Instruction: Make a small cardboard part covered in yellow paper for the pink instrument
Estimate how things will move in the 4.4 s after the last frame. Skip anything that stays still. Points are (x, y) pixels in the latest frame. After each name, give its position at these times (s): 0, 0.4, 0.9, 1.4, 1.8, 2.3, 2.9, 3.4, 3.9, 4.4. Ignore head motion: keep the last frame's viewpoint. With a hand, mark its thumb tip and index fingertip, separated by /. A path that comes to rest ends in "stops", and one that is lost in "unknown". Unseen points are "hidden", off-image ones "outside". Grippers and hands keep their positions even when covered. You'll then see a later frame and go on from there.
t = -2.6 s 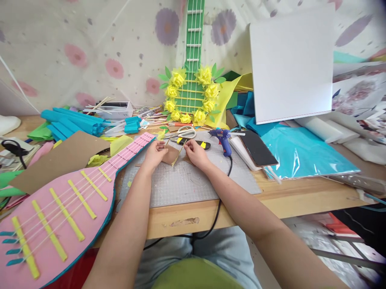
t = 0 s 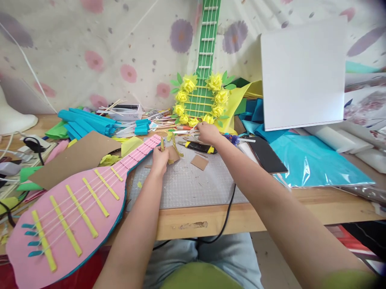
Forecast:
small cardboard part with yellow curved sides: (172, 153) (174, 153) (177, 153) (178, 153) (178, 153) (179, 153) (178, 154) (179, 154) (177, 155) (179, 157)
white-handled scissors: (192, 132) (194, 144) (187, 148) (187, 148) (187, 147) (189, 147) (202, 142) (205, 145) (204, 145) (206, 140)
left hand: (170, 150)/(166, 147) (170, 149)/(165, 146) (174, 151)/(170, 147) (175, 151)/(171, 147) (175, 151)/(171, 147) (176, 151)/(171, 148) (176, 151)/(172, 146) (178, 151)/(178, 149) (180, 152)/(181, 151) (178, 154)/(176, 147)
right hand: (199, 136)/(197, 129) (188, 145)/(196, 144) (185, 148)/(193, 147) (186, 148)/(193, 147) (187, 148)/(194, 148) (186, 147)/(195, 149) (197, 144)/(204, 148) (200, 146)/(205, 151) (200, 148)/(205, 152) (204, 148)/(207, 148)

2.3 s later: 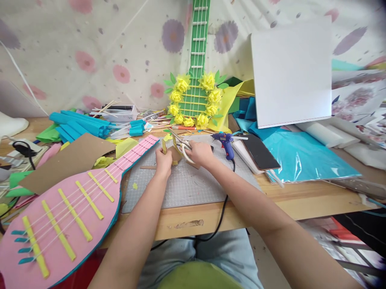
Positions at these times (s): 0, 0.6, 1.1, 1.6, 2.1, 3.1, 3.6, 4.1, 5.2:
small cardboard part with yellow curved sides: (174, 153) (174, 154) (174, 154) (173, 155) (175, 157) (169, 156) (168, 160) (169, 157) (184, 155)
white-handled scissors: (183, 147) (197, 141) (199, 144) (198, 144) (200, 140) (190, 135) (186, 135) (194, 136) (194, 136)
left hand: (171, 151)/(166, 148) (171, 151)/(167, 146) (173, 151)/(174, 149) (175, 152)/(176, 151) (173, 154)/(172, 147) (166, 153)/(164, 147) (166, 155)/(165, 149) (166, 153)/(165, 147) (182, 152)/(179, 144)
right hand: (182, 147)/(190, 148) (192, 143)/(199, 147) (195, 146)/(201, 150) (195, 147)/(201, 151) (200, 147)/(202, 147) (195, 138)/(195, 136) (194, 137)/(190, 134) (191, 161)/(190, 154) (191, 153)/(192, 149)

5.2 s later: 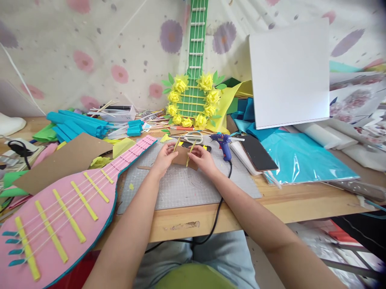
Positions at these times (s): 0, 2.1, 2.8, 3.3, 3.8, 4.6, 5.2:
small cardboard part with yellow curved sides: (182, 156) (180, 157) (190, 153) (185, 155) (183, 148) (183, 153) (183, 157)
small yellow paper sheet: (122, 146) hidden (179, 160) (179, 162) (179, 159) (185, 147) (182, 150)
right hand: (188, 153)/(189, 150) (186, 155)/(188, 147) (196, 148)/(197, 142) (184, 155)/(189, 147) (186, 156)/(188, 149) (191, 142)/(195, 144) (195, 141)/(192, 141)

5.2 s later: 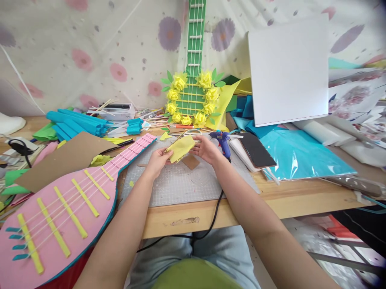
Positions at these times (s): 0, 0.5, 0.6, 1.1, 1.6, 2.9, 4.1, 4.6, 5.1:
small cardboard part with yellow curved sides: (183, 155) (180, 159) (180, 160) (179, 160) (180, 162) (181, 161) (158, 145) (167, 148) (172, 153)
small yellow paper sheet: (182, 148) (178, 153) (178, 153) (178, 153) (180, 156) (181, 154) (183, 152) (183, 158) (183, 158)
left hand: (176, 151)/(175, 149) (171, 151)/(171, 143) (170, 149)/(170, 144) (171, 149)/(170, 143) (173, 152)/(175, 149) (176, 153)/(175, 149) (154, 144)/(153, 142) (163, 149)/(163, 145) (170, 154)/(173, 150)
right hand: (194, 138)/(191, 138) (185, 146)/(191, 147) (185, 146)/(191, 146) (185, 147)/(189, 143) (184, 152)/(185, 148) (186, 159)/(187, 150) (188, 154)/(191, 152) (208, 154)/(217, 158) (217, 143)/(222, 143)

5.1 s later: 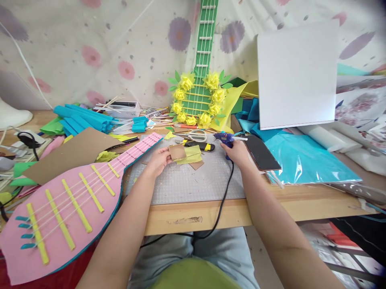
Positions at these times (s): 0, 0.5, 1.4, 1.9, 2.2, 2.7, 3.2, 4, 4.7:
blue hot glue gun: (226, 140) (199, 143) (188, 146) (188, 144) (188, 145) (188, 143) (188, 142) (196, 142) (197, 148)
right hand: (221, 144)/(226, 144) (198, 150)/(203, 151) (187, 152)/(192, 152) (187, 149)/(191, 148) (187, 152)/(190, 150) (187, 149)/(191, 147) (186, 147)/(191, 145) (194, 147)/(201, 145) (197, 155)/(202, 151)

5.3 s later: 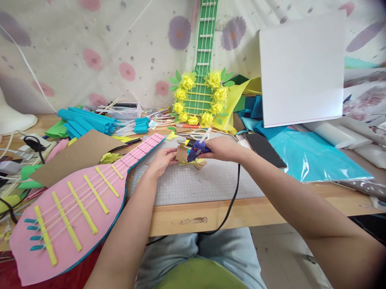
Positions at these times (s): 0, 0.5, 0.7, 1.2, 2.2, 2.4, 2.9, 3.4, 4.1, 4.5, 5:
small cardboard part with yellow curved sides: (182, 154) (181, 153) (181, 154) (182, 153) (180, 152) (180, 153) (176, 149) (173, 145) (173, 144) (173, 144) (180, 146)
small yellow paper sheet: (195, 161) (195, 161) (195, 161) (195, 161) (195, 161) (195, 161) (195, 161) (195, 161) (191, 157) (206, 149) (192, 156)
blue hot glue gun: (198, 149) (195, 145) (193, 144) (199, 141) (197, 147) (193, 145) (228, 127) (230, 139) stops
left hand: (180, 153)/(183, 150) (180, 152)/(183, 150) (180, 152)/(182, 150) (179, 153)/(180, 149) (177, 153)/(179, 149) (177, 153)/(179, 150) (171, 149)/(172, 145) (167, 148)/(167, 142) (166, 148)/(167, 141) (166, 148)/(166, 140) (183, 151)/(181, 144)
right hand: (199, 157)/(204, 152) (194, 153)/(200, 150) (193, 151)/(197, 148) (199, 147)/(204, 145) (197, 155)/(203, 151) (192, 151)/(198, 147) (222, 131)/(223, 134) (226, 147)/(235, 141) (190, 159)/(188, 150) (208, 147)/(207, 147) (190, 151)/(189, 145)

